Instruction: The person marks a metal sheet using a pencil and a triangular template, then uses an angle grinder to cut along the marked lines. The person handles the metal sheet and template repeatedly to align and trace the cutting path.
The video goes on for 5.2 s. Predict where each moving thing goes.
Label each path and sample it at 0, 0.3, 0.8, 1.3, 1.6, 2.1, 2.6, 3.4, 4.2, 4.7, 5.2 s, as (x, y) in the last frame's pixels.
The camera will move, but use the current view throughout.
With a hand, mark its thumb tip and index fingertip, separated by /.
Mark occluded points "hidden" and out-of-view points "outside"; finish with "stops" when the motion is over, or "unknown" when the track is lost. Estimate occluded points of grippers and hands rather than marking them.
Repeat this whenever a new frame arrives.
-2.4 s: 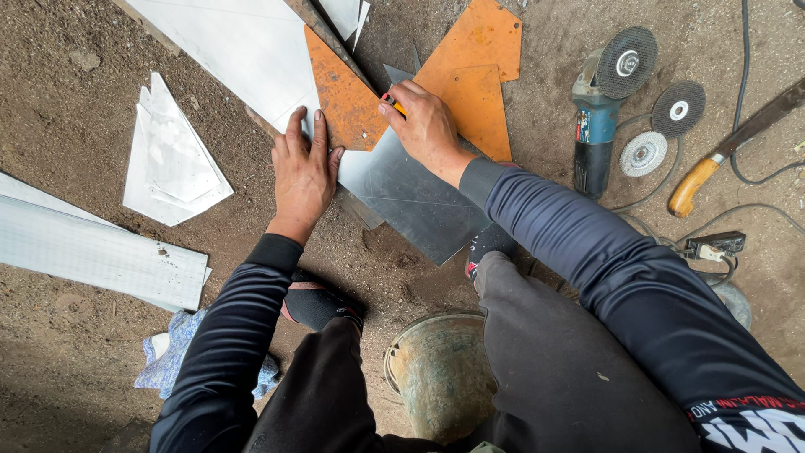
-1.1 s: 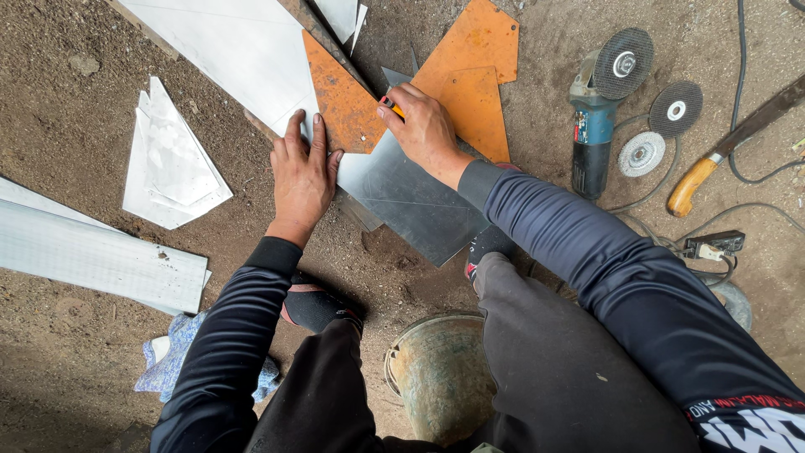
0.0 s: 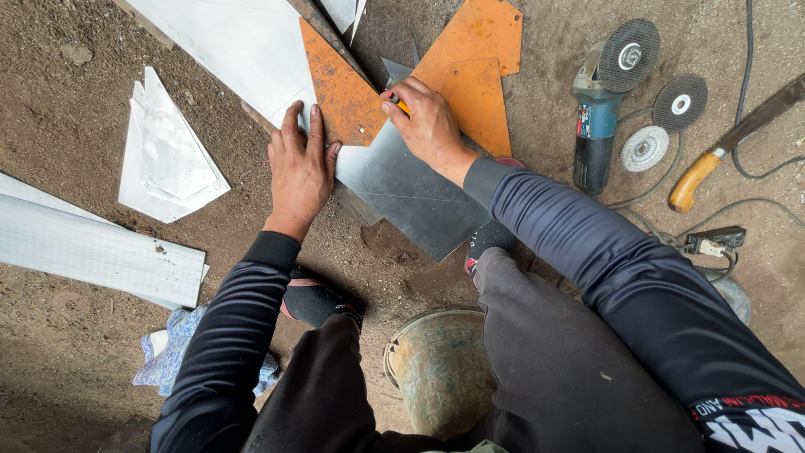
yellow pencil: (401, 106) (400, 105) (399, 103) (398, 105) (398, 103) (399, 102) (433, 83) (408, 135) (429, 130) (389, 179) (365, 210)
orange triangular template: (340, 93) (340, 94) (340, 92) (341, 94) (341, 91) (342, 91) (358, 94) (374, 97) (378, 94) (387, 98) (389, 98)
left hand: (337, 144)/(313, 106) (338, 143)/(313, 106) (339, 143)/(313, 104) (337, 143)/(311, 106) (336, 142)/(310, 105) (321, 134)/(308, 81) (338, 106)/(328, 68) (349, 110)/(344, 108) (354, 109)/(351, 107) (358, 102)/(361, 93) (362, 95)/(365, 88)
right hand: (386, 103)/(389, 100) (384, 103)/(390, 101) (382, 102)/(391, 100) (381, 104)/(390, 100) (381, 103)/(387, 98) (380, 102)/(388, 99) (412, 75)/(414, 80) (407, 119)/(407, 133) (426, 130)/(426, 130) (392, 192)/(390, 183) (357, 204)/(355, 195)

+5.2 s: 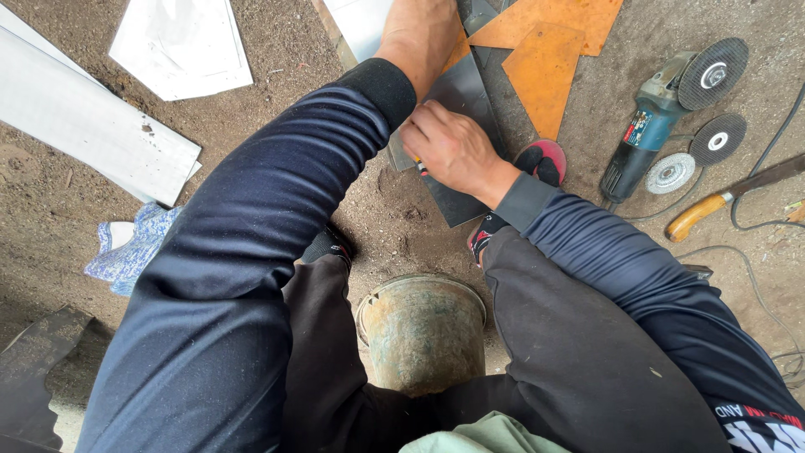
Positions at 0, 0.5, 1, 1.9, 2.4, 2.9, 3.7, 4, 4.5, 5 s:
yellow pencil: (413, 151) (422, 140) (505, 103) outside outside outside (526, 108) (532, 75) (301, 187) (301, 187)
orange triangular template: (459, 38) (459, 35) (402, 2) (394, 13) (396, 12) outside (380, 92) (311, 88) (198, 190) (172, 200)
long shiny metal sheet: (375, 13) (375, 13) (375, 13) (375, 13) (375, 13) (375, 13) (375, 13) (375, 13) (375, 13) (394, 8)
left hand: (433, 23)/(437, 17) (425, 32)/(430, 19) (440, 27)/(433, 1) (383, 34)/outside (388, 36)/outside (394, 36)/outside (363, 109)/(338, 111) (293, 101)/(291, 106) (182, 204)/(180, 210) (166, 213)/(119, 213)
right hand: (406, 141)/(408, 131) (419, 145)/(415, 130) (512, 113)/(523, 105) outside outside outside (495, 133)/(507, 116) (488, 117)/(505, 82) (394, 174)/(390, 124) (509, 123)/(511, 144)

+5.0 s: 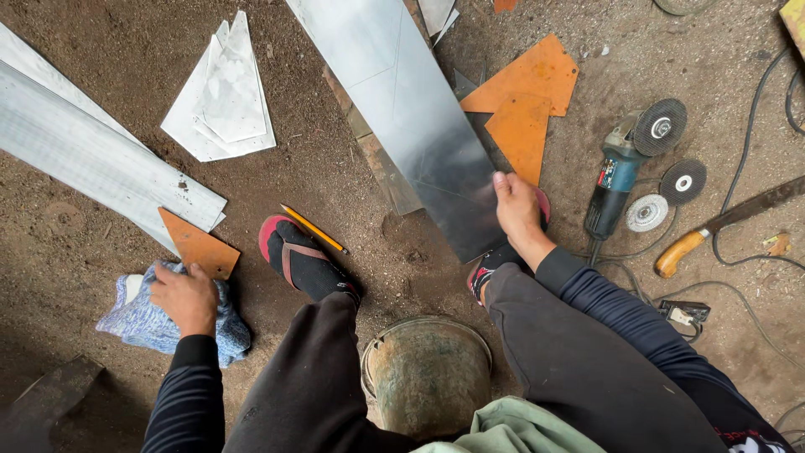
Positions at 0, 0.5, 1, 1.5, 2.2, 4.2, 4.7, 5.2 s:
long shiny metal sheet: (396, 88) (415, 111) (441, 161) (397, 152) (400, 137) (425, 137) (436, 137) (431, 136)
blue angle grinder: (620, 170) (620, 170) (620, 170) (620, 170) (624, 169) (549, 213) (522, 159) (524, 157)
left hand: (193, 261)/(151, 261) (229, 137)/(200, 102) (350, 134)/(337, 144) (318, 144)/(299, 174) (342, 164)/(338, 195) (404, 121)/(385, 68) (419, 91)/(391, 75) (414, 95)/(385, 45)
right hand: (498, 174)/(502, 193) (636, 113)/(638, 144) (571, 46)/(575, 55) (678, 65)/(680, 60) (593, 182)/(616, 181) (599, 189)/(540, 205) (539, 137)/(538, 154) (537, 135)/(551, 159)

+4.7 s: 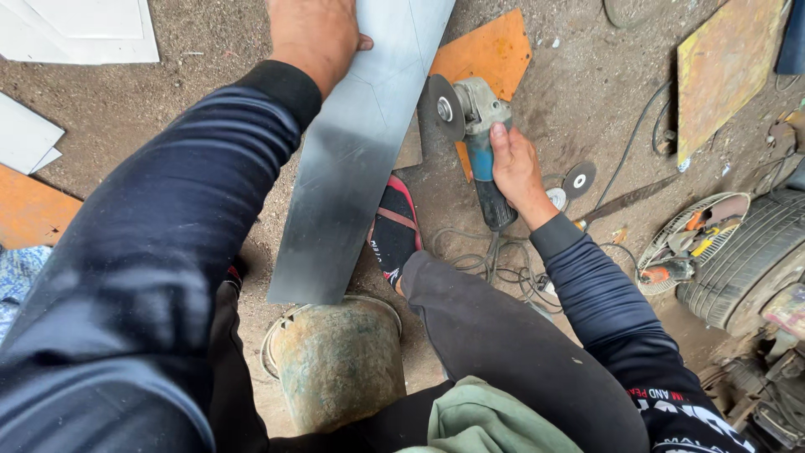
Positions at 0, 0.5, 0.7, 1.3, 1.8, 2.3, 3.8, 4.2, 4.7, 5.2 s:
blue angle grinder: (482, 145) (478, 141) (478, 141) (477, 140) (476, 136) (476, 128) (474, 114) stops
left hand: (371, 35)/(338, 2) (363, 37)/outside (363, 42)/outside (361, 40)/outside (361, 33)/outside (361, 27)/outside (361, 25)/outside (359, 17)/outside (362, 30)/outside (362, 27)/outside
right hand: (497, 123)/(485, 138) (491, 119)/(493, 146) (487, 118)/(492, 144) (488, 117)/(484, 139) (485, 111)/(488, 133) (486, 103)/(487, 131) (485, 92)/(484, 109) (486, 90)/(482, 104) (484, 87)/(481, 101) (483, 84)/(483, 106)

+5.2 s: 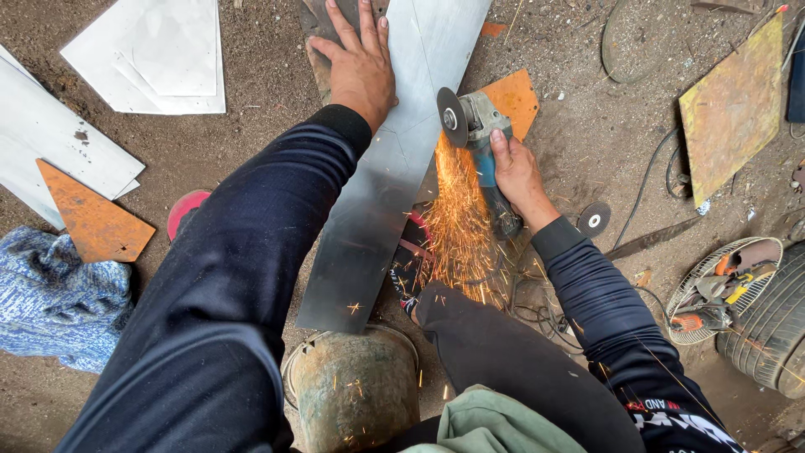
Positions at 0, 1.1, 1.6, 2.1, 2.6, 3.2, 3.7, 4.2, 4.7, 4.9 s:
blue angle grinder: (487, 152) (485, 145) (485, 145) (484, 142) (485, 139) (483, 135) (483, 132) (481, 129) stops
right hand: (495, 132)/(497, 151) (495, 123)/(497, 143) (494, 124)/(495, 144) (494, 120)/(497, 142) (494, 116)/(496, 138) (493, 112)/(494, 131) (494, 111)/(492, 126) (492, 108)/(490, 128) (491, 100)/(492, 122) (491, 101)/(492, 126)

